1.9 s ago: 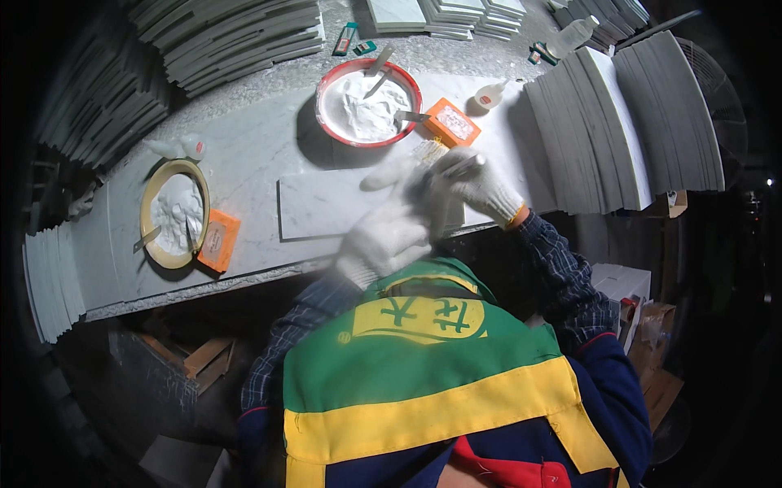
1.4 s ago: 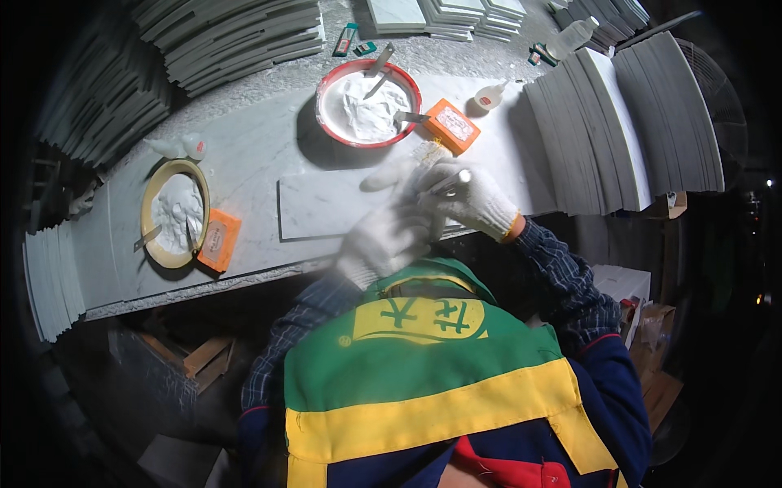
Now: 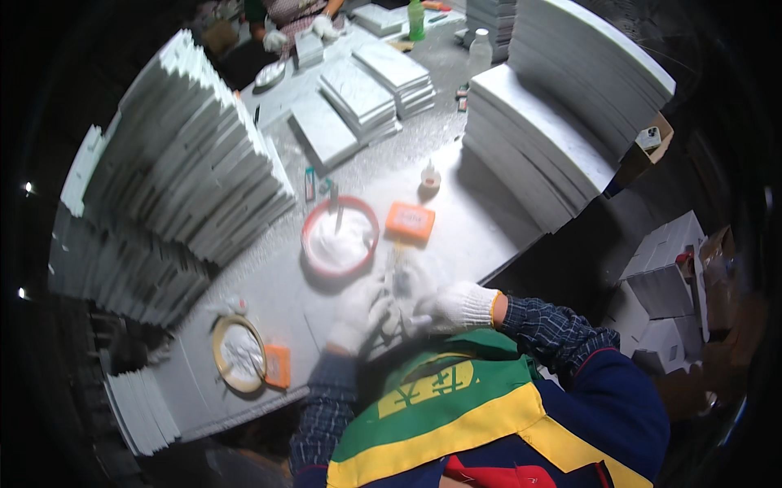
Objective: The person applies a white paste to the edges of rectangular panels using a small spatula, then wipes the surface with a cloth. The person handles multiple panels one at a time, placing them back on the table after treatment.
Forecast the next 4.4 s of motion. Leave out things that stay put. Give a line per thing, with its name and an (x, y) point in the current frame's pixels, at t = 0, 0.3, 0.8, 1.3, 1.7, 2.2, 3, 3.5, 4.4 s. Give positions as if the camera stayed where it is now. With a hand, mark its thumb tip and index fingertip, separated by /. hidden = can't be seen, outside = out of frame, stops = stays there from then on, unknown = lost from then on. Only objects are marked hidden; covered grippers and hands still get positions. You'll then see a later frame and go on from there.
slim metal utility knife: hidden (412, 310) (427, 272) (437, 230) (442, 265) (428, 276) (426, 252) (429, 240) (425, 265)
left hand: (388, 300)/(386, 289) (386, 316)/(383, 306) (392, 320)/(393, 307) (406, 331)/(400, 321) (422, 334)/(417, 325) (422, 328)/(420, 319) stops
right hand: (422, 323)/(412, 307) (427, 321)/(415, 288) (426, 294)/(414, 281) (425, 248)/(423, 239) (423, 278)/(426, 272) (425, 272)/(419, 266) (413, 277)/(414, 273) (409, 258)/(413, 255) (414, 281)/(414, 276)

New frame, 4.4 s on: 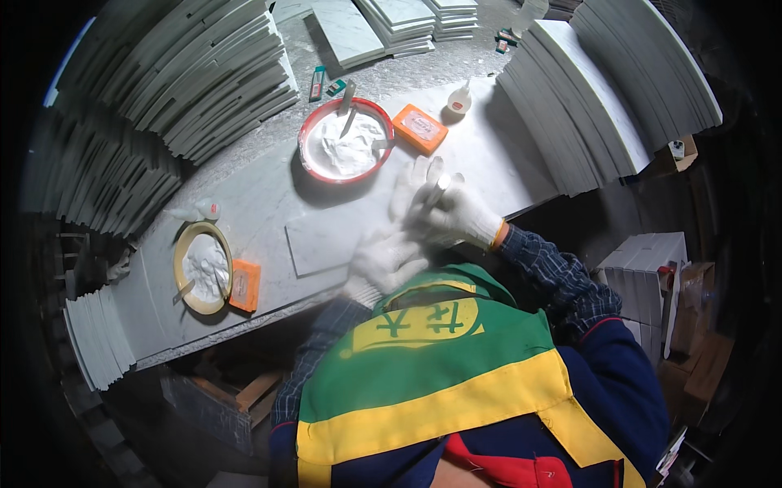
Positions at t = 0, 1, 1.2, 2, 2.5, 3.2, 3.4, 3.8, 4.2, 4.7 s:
slim metal utility knife: (436, 193) (453, 172) (439, 194) (445, 176) (440, 198) (446, 199) (445, 200) (462, 183) (462, 189) (456, 185)
left hand: (421, 260)/(416, 254) (425, 255)/(417, 248) (422, 253)/(417, 243) (426, 256)/(418, 243) (425, 252)/(417, 238) (426, 254)/(418, 239) (425, 252)/(418, 239) (426, 254)/(417, 243) (426, 255)/(413, 247) (424, 254)/(420, 238)
right hand: (420, 208)/(420, 203) (430, 186)/(430, 182) (420, 205)/(423, 200) (422, 193)/(425, 190) (420, 208)/(418, 201) (433, 199)/(429, 191) (432, 202)/(426, 193) (444, 199)/(440, 192) (441, 210)/(436, 204) (441, 207)/(437, 199)

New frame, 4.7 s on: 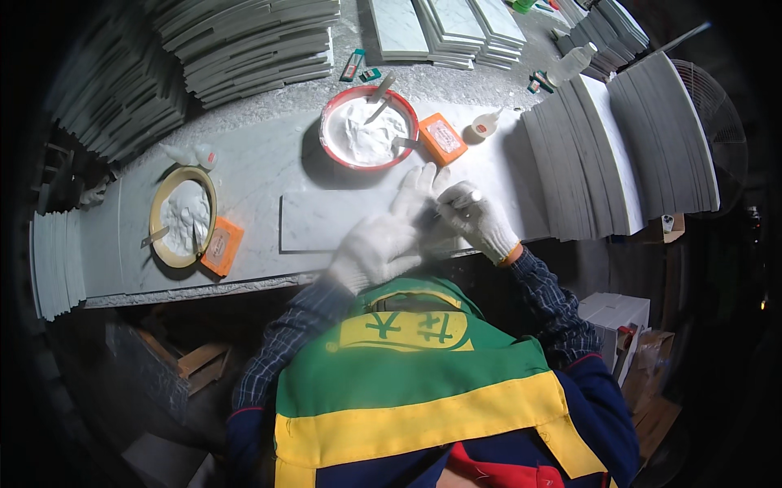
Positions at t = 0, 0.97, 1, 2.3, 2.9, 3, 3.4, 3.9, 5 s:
slim metal utility knife: (461, 203) (458, 204) (456, 207) (459, 202) (457, 194) (443, 201) (442, 196) (460, 180) (459, 180)
right hand: (441, 219)/(439, 211) (438, 215)/(437, 205) (437, 217)/(435, 208) (443, 210)/(443, 200) (435, 214)/(436, 206) (428, 220)/(429, 213) (433, 213)/(434, 208) (438, 202)/(439, 195) (436, 197)/(437, 191)

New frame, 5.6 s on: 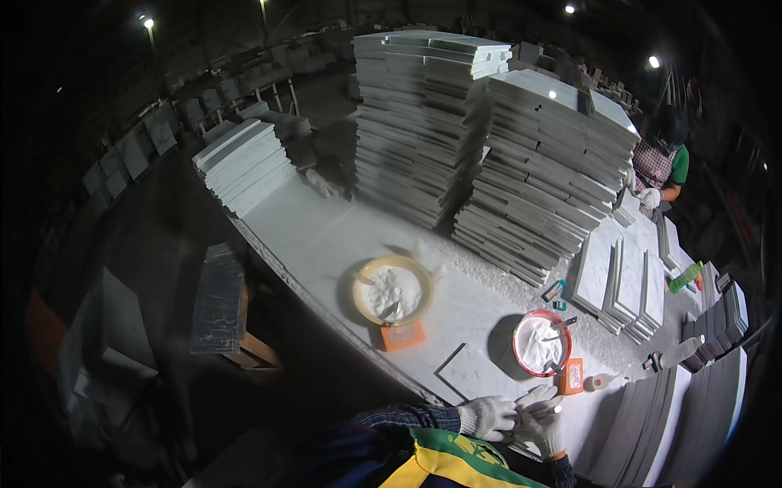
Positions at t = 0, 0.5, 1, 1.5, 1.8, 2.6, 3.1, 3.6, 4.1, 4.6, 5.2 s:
loose white glove used as a cloth: (529, 404) (538, 399) (543, 402) stops
right hand: (528, 417)/(530, 413) (539, 412)/(540, 411) (536, 411)/(537, 408) (532, 412)/(537, 409) (529, 414)/(532, 407) (531, 421)/(537, 415) (532, 417)/(539, 413) (523, 425)/(526, 416) (531, 419)/(537, 418) (530, 419)/(535, 421) (543, 413)/(547, 409)

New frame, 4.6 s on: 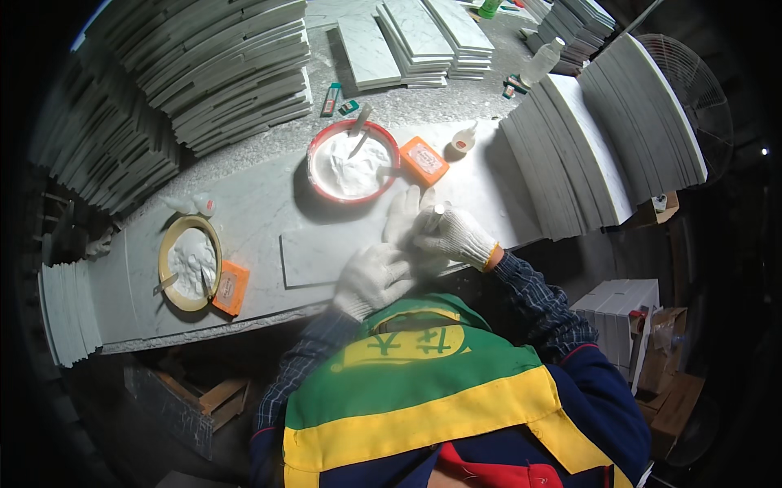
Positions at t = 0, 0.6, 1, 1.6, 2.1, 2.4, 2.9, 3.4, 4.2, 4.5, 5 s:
slim metal utility knife: (433, 218) (451, 209) (476, 203) (452, 211) (444, 226) (442, 230) (442, 238) (434, 243) (269, 161) (276, 152) (261, 148)
left hand: (412, 281)/(406, 272) (410, 280)/(406, 271) (399, 252)/(389, 239) (408, 251)/(401, 228) (403, 258)/(402, 238) (404, 264)/(409, 242) (397, 270)/(397, 257) (390, 275)/(386, 264) (262, 182)/(256, 183) (259, 172)/(254, 161) (278, 204)/(265, 182)
right hand: (423, 236)/(431, 232) (429, 220)/(431, 212) (456, 202)/(442, 203) (423, 218)/(418, 216) (437, 230)/(426, 222) (431, 233)/(425, 224) (423, 233)/(413, 229) (408, 241)/(400, 236) (422, 262)/(413, 246) (432, 265)/(426, 247) (453, 245)/(453, 236)

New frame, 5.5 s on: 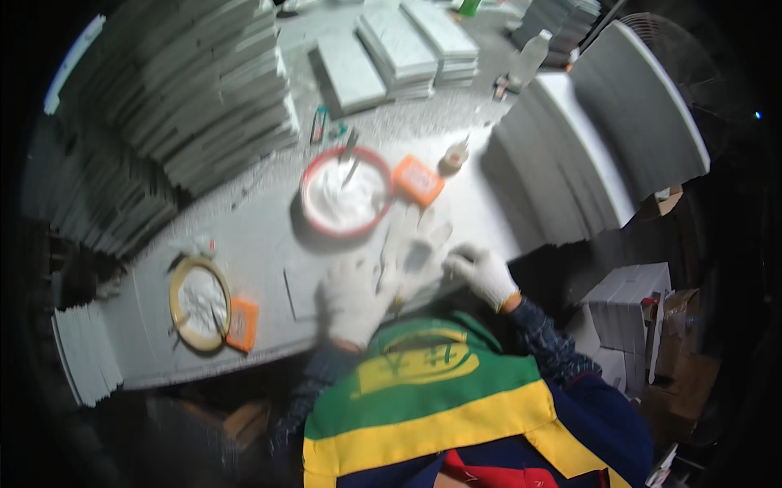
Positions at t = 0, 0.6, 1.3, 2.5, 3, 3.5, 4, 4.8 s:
loose white glove used as a cloth: (413, 254) (453, 269) (454, 283) (456, 285) (476, 258) (421, 262) (415, 272) (487, 270)
rectangular white marble panel: (354, 281) (354, 281) (354, 281) (354, 281) (366, 284) (364, 305) (355, 304) (368, 301)
left hand: (387, 281)/(376, 272) (415, 277)/(419, 264) (416, 275)/(405, 238) (445, 310)/(452, 291) (380, 295)/(367, 252) (413, 310)/(403, 266) (413, 315)/(401, 266) (408, 316)/(401, 263)
right hand: (449, 267)/(451, 262) (469, 274)/(464, 247) (467, 287)/(454, 256) (475, 283)/(457, 270) (488, 261)/(482, 245) (449, 272)/(449, 264) (446, 275)/(447, 270) (503, 279)/(507, 271)

